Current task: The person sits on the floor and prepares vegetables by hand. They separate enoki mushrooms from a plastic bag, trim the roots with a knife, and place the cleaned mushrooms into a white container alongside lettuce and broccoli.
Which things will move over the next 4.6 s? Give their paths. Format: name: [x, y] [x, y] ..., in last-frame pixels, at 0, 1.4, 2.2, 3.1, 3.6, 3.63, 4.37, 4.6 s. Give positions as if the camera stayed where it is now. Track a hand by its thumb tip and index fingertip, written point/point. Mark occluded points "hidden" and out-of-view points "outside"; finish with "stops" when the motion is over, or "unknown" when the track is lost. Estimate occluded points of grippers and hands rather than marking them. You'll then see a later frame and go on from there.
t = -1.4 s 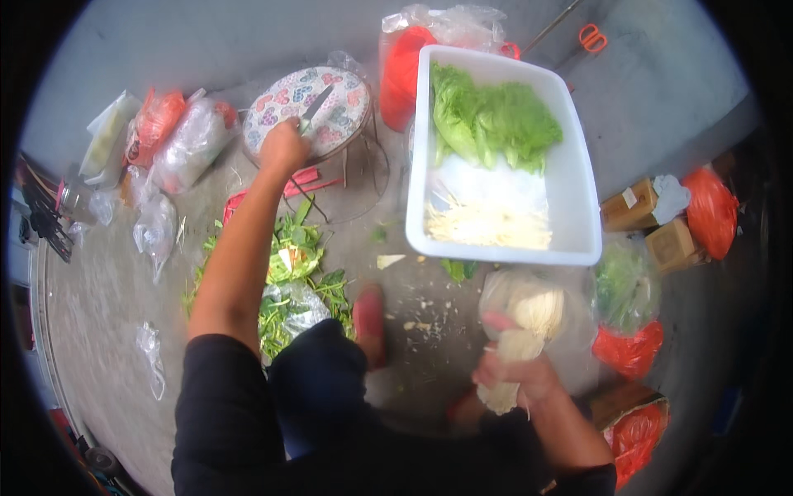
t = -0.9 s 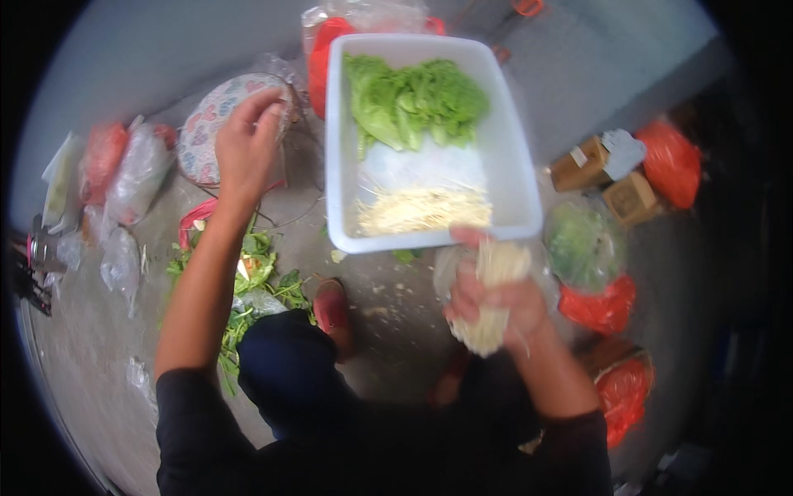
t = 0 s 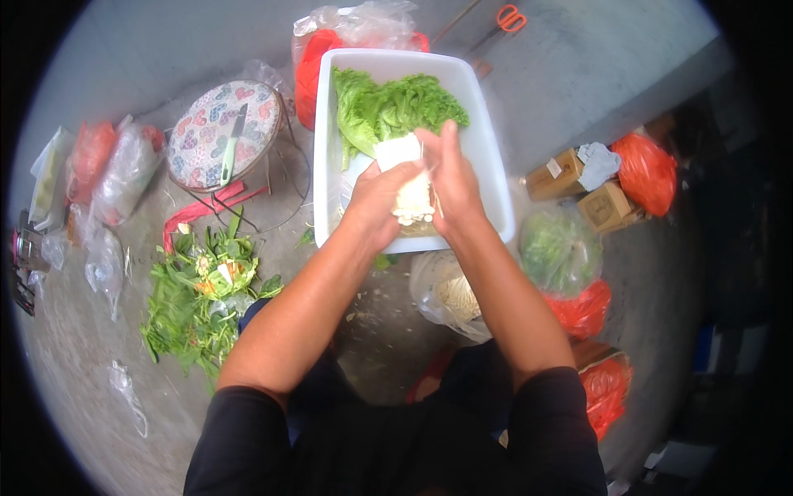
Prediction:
bunch of enoki mushrooms: [408, 181] [385, 176] [368, 161] [393, 177] [386, 175] [388, 176] [359, 161] [384, 174]
left hand: [417, 161]/[417, 150] [403, 166]/[391, 147] [389, 156]/[374, 131] [408, 170]/[400, 145] [402, 168]/[391, 144] [402, 169]/[392, 145] [377, 151]/[367, 131] [405, 165]/[394, 147]
right hand: [442, 130]/[415, 136] [433, 166]/[432, 171] [450, 205]/[446, 193] [427, 178]/[425, 181] [428, 178]/[429, 182] [422, 180]/[424, 183] [448, 207]/[449, 196] [407, 190]/[407, 180]

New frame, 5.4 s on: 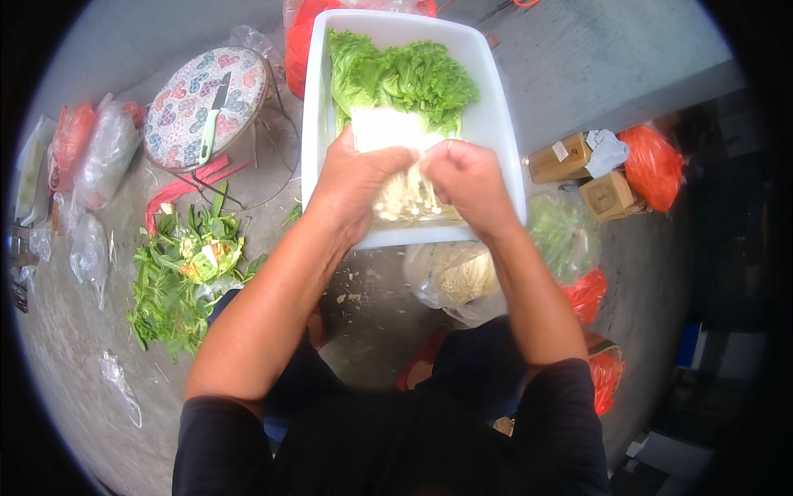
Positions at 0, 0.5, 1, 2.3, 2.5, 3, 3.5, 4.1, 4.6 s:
bunch of enoki mushrooms: [395, 160] [387, 161] [385, 160] [361, 146] [366, 153] [369, 157] [356, 151] [350, 150] [360, 153]
left hand: [412, 152]/[398, 122] [410, 149]/[395, 124] [403, 153]/[391, 127] [391, 132]/[385, 113] [395, 140]/[390, 122] [386, 146]/[377, 122] [377, 139]/[368, 118] [373, 142]/[360, 123] [386, 144]/[377, 124]
right hand: [426, 165]/[423, 171] [412, 169]/[409, 168] [413, 166]/[405, 163] [387, 153]/[387, 148] [387, 161]/[385, 159] [402, 165]/[408, 169] [427, 148]/[430, 154] [416, 164]/[432, 172] [388, 172]/[391, 162]

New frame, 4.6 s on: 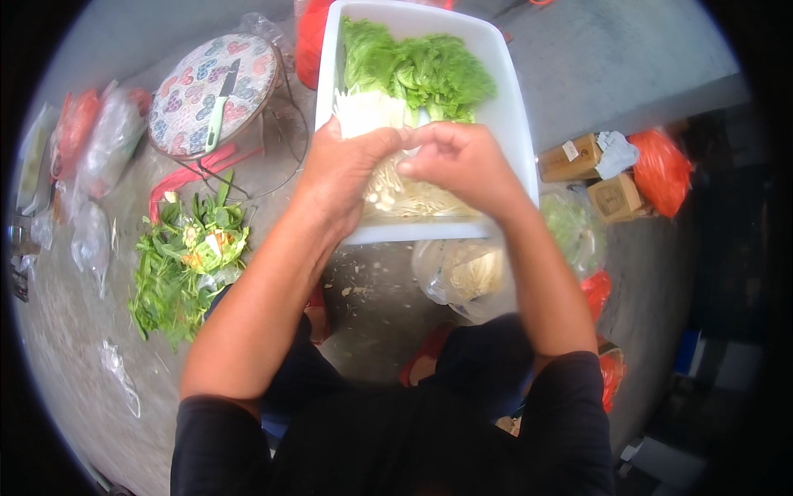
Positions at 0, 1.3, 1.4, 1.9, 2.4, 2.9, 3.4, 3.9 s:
bunch of enoki mushrooms: [375, 144] [358, 138] [361, 140] [407, 165] [397, 167] [378, 159] [376, 146] [406, 160]
left hand: [404, 135]/[394, 115] [382, 121]/[377, 106] [387, 121]/[379, 107] [427, 142]/[434, 136] [420, 144]/[426, 141] [401, 133]/[401, 130] [405, 123]/[406, 115] [419, 140]/[421, 131]
right hand: [404, 164]/[407, 154] [473, 165]/[473, 162] [469, 179]/[465, 172] [429, 164]/[433, 164] [424, 159]/[424, 162] [443, 154]/[439, 155] [462, 169]/[459, 165] [432, 155]/[436, 167]

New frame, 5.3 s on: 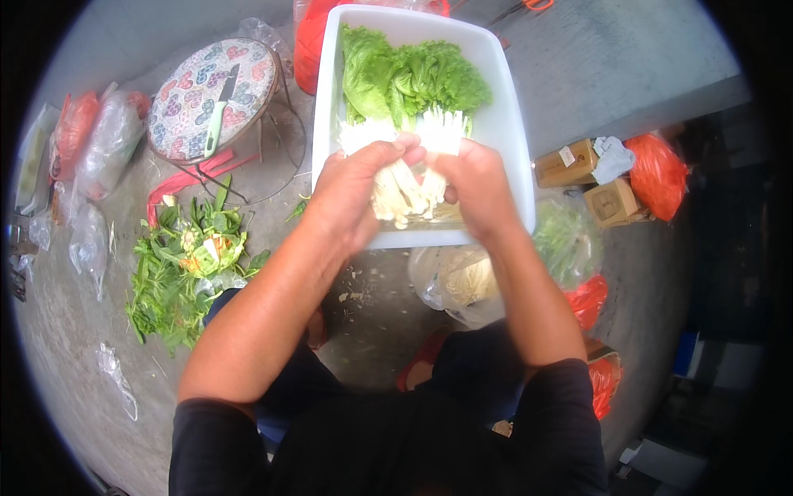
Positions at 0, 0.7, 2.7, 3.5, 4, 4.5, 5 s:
bunch of enoki mushrooms: [399, 167] [401, 168] [400, 171] [405, 170] [343, 148] [299, 132] [319, 131]
left hand: [404, 144]/[409, 143] [405, 148]/[406, 146] [406, 156]/[405, 155] [411, 153]/[407, 152] [366, 117]/[365, 117] [315, 91]/[317, 93] [347, 98]/[347, 97]
right hand: [425, 156]/[417, 154] [425, 156]/[417, 153] [413, 166]/[406, 154] [418, 168]/[408, 150] [436, 154]/[430, 138] [406, 191]/[398, 177] [457, 199]/[451, 189]

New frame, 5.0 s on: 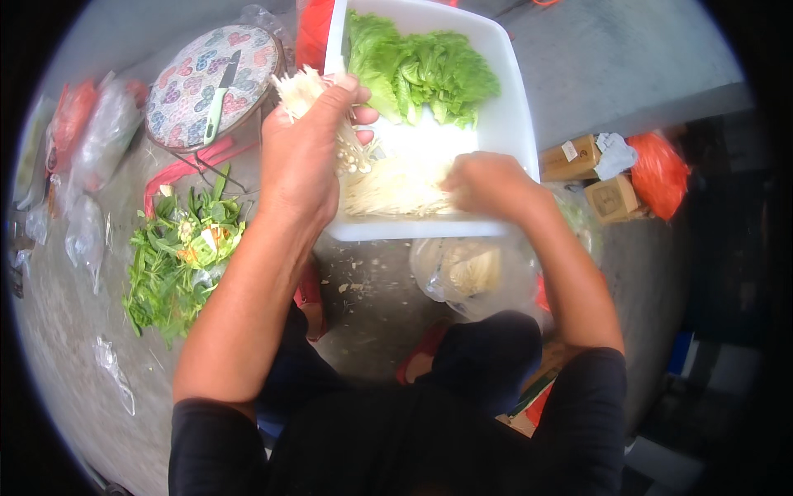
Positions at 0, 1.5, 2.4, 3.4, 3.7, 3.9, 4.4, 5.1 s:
bunch of enoki mushrooms: [325, 117] [429, 185] [437, 165] [451, 136] [470, 155] [466, 153] [454, 191] [423, 188]
left hand: [355, 83]/[353, 83] [444, 151]/[442, 147] [433, 150]/[436, 143] [466, 127]/[466, 107] [483, 141]/[484, 121] [484, 139]/[483, 121] [459, 131]/[446, 123] [373, 87]/[379, 82]
right hand: [461, 189]/[454, 179] [425, 182]/[416, 175] [437, 167]/[431, 154] [489, 166]/[485, 141] [465, 162]/[474, 136] [461, 167]/[464, 150] [482, 185]/[466, 168] [465, 163]/[452, 149]

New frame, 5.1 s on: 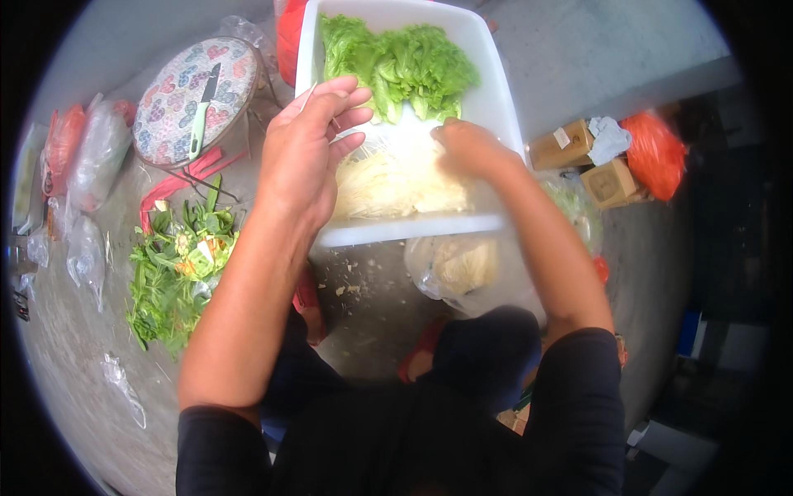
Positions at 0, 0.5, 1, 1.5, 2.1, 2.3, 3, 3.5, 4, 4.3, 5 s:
left hand: [339, 91]/[348, 84] [300, 83]/[307, 72] [299, 92]/[311, 75] [308, 93]/[320, 76] [307, 93]/[318, 80] [312, 94]/[323, 81] [325, 97]/[334, 83] [346, 100]/[356, 90] [343, 102]/[353, 92] [342, 99]/[352, 89] [397, 167]/[404, 160]
right hand: [449, 158]/[435, 145] [374, 139]/[359, 138] [394, 150]/[376, 148] [421, 147]/[404, 141] [426, 161]/[402, 140] [443, 137]/[424, 122] [414, 151]/[394, 148] [439, 174]/[424, 161] [422, 168]/[415, 158] [437, 165]/[426, 155] [538, 193]/[536, 184]

